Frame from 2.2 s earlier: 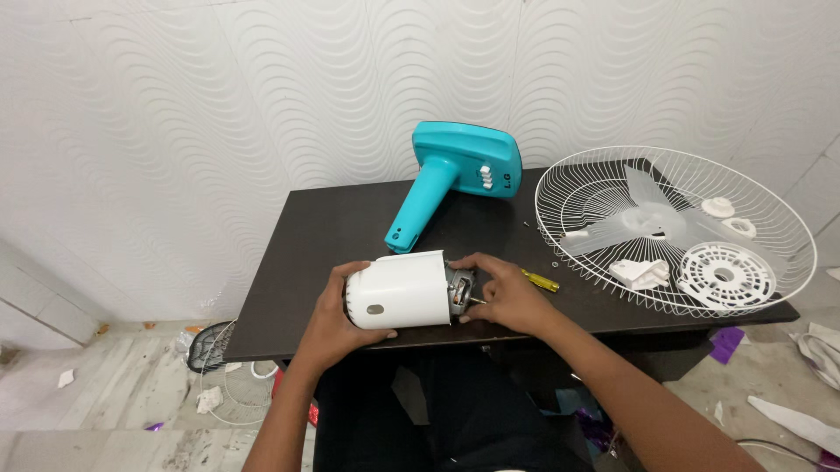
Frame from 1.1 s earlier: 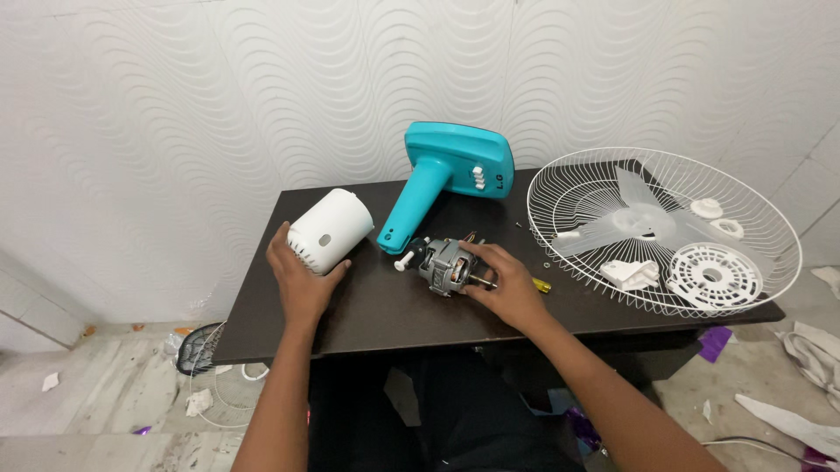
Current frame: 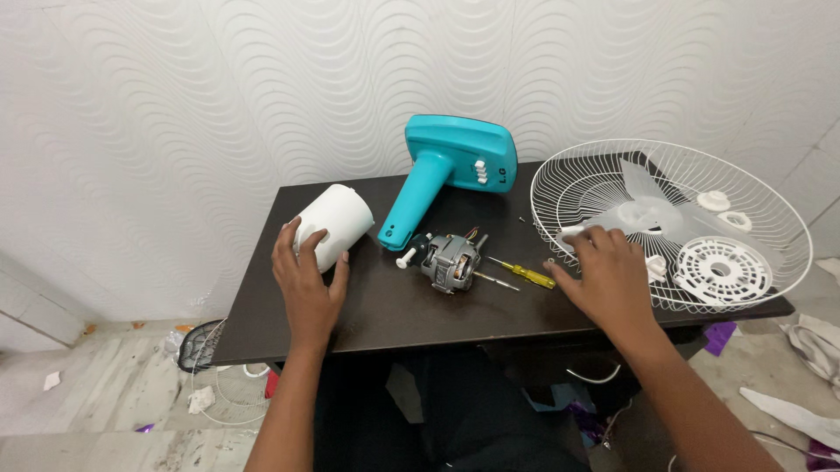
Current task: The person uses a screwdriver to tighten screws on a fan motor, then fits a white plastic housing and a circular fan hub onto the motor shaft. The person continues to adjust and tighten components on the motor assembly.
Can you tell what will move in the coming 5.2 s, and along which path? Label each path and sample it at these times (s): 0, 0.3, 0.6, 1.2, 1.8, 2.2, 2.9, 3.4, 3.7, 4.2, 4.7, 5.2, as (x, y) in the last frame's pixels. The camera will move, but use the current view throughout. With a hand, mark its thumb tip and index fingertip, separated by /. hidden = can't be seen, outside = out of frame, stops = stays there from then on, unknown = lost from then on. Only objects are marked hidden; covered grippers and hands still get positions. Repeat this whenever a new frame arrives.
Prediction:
round white slotted hub cover: (722, 270) (722, 270) (722, 270) (695, 262) (564, 263) (530, 281) (519, 249) (482, 253) (433, 252) (418, 254) stops
left hand: (344, 257)/(323, 233) (375, 273)/(366, 254) (511, 313)/(511, 278) (453, 301)/(450, 246) (449, 301)/(418, 229) (405, 260)/(404, 243) (410, 261)/(405, 249) (456, 265)/(446, 256) (414, 260)/(416, 256) (395, 263)/(401, 258) stops
right hand: (552, 268)/(569, 245) (573, 277)/(581, 266) (570, 280)/(581, 269) (666, 293)/(692, 241) (576, 260)/(564, 239) (556, 252)/(540, 250) (531, 232)/(531, 217) (500, 243)/(503, 230) (530, 261)/(528, 254) (532, 299)/(532, 296) (522, 228)/(518, 224) (496, 219)/(493, 206)

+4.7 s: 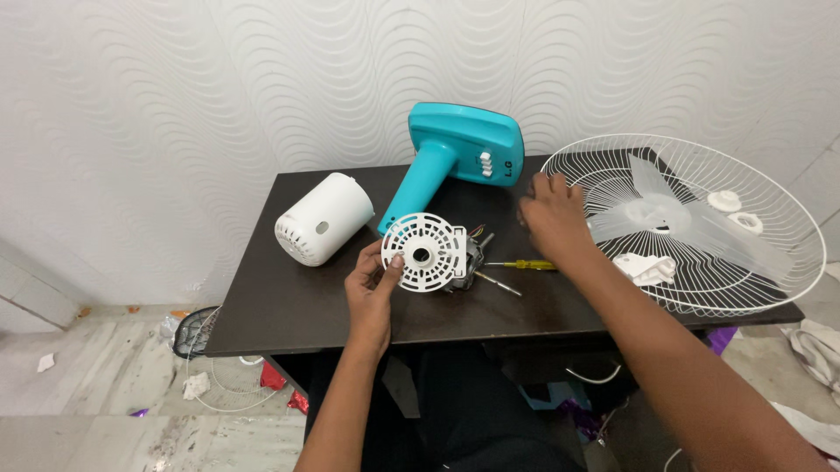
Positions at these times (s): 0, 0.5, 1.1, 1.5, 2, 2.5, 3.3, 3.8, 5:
metal fan motor: (469, 262) (469, 262) (469, 262) (449, 258) (450, 260) (446, 262) (451, 260) (440, 261) (421, 263)
round white slotted hub cover: (424, 252) (420, 252) (450, 268) (537, 239) (627, 233) (640, 234) stops
left hand: (401, 259)/(407, 254) (398, 257)/(405, 254) (431, 280)/(426, 261) (434, 278)/(417, 244) (431, 278)/(415, 245) (412, 268)/(413, 255) (432, 282)/(399, 226) (451, 295)/(418, 240) (447, 292)/(408, 235)
right hand: (530, 223)/(526, 218) (505, 213)/(501, 199) (447, 311)/(451, 230) (511, 273)/(547, 197) (601, 254)/(634, 218) (461, 312)/(470, 247) (464, 296)/(455, 238) (468, 285)/(453, 232) (565, 252)/(571, 244)

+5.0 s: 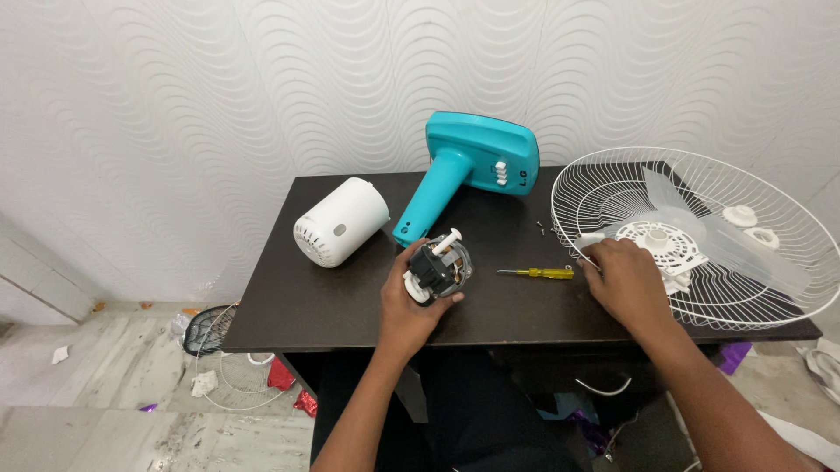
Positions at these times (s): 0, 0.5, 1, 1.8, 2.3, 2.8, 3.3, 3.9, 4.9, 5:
metal fan motor: (438, 267) (433, 266) (433, 263) (444, 261) (472, 244) (469, 238) stops
small metal screw: (543, 231) hidden hidden hidden (512, 245) (507, 268) (504, 263) (476, 263) stops
left hand: (464, 297)/(427, 240) (457, 294)/(419, 239) (457, 291)/(418, 238) (463, 286)/(429, 227) (480, 275)/(459, 206) (479, 268)/(440, 201) (486, 269)/(442, 205) (479, 268)/(442, 206) stops
right hand: (581, 263)/(587, 255) (552, 240)/(551, 238) (538, 231)/(540, 230) (496, 261)/(490, 258) (509, 245)/(511, 237) (511, 269)/(512, 260) (505, 266)/(504, 255) (481, 271)/(479, 259) stops

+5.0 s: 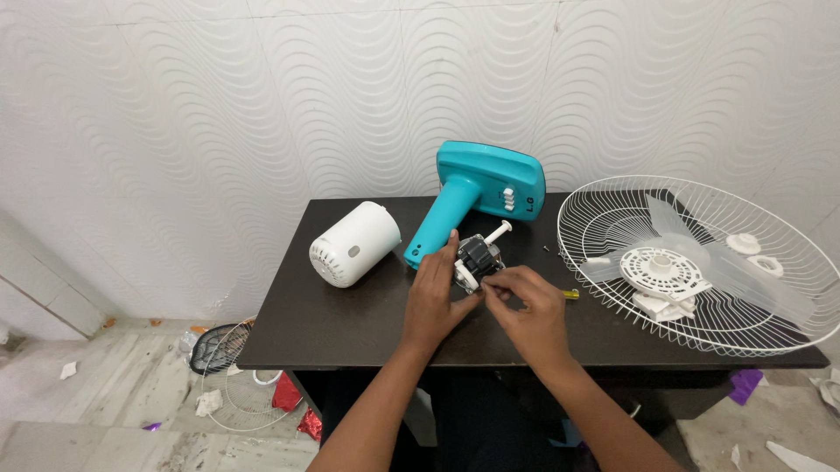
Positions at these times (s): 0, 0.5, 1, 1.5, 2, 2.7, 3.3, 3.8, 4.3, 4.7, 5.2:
yellow screwdriver: (570, 294) (570, 294) (570, 294) (536, 293) (543, 300) (520, 306) (516, 304) (514, 302) (519, 300) stops
right hand: (485, 290)/(485, 278) (484, 291)/(485, 279) (485, 293)/(483, 280) (529, 290)/(526, 271) (539, 299)/(536, 288) (511, 314)/(513, 294) (507, 310)/(513, 293) (511, 315)/(522, 303) (514, 310)/(533, 306) (526, 309)/(536, 292) (523, 309)/(535, 294)

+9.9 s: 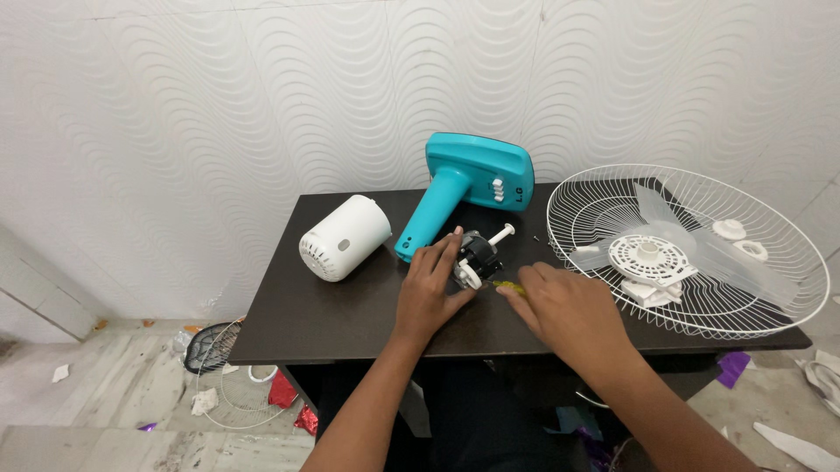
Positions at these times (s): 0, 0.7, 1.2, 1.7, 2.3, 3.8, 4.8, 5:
metal fan motor: (476, 258) (475, 257) (473, 257) (474, 260) (478, 263) (489, 277) (486, 276) (477, 270)
yellow screwdriver: (508, 286) (506, 284) (502, 283) (499, 284) hidden (506, 312) (525, 323) (546, 306)
left hand: (476, 292)/(460, 229) (476, 290)/(458, 228) (476, 288)/(457, 228) (473, 290)/(459, 231) (478, 296)/(461, 238) (480, 304)/(473, 252) (481, 302)/(469, 251) (478, 297)/(464, 244)
right hand: (503, 294)/(533, 293) (511, 296)/(526, 283) (505, 295)/(526, 289) (499, 292)/(518, 288) (516, 300)/(514, 292) (507, 326)/(513, 309) (513, 323)/(512, 317) (538, 309)/(542, 303)

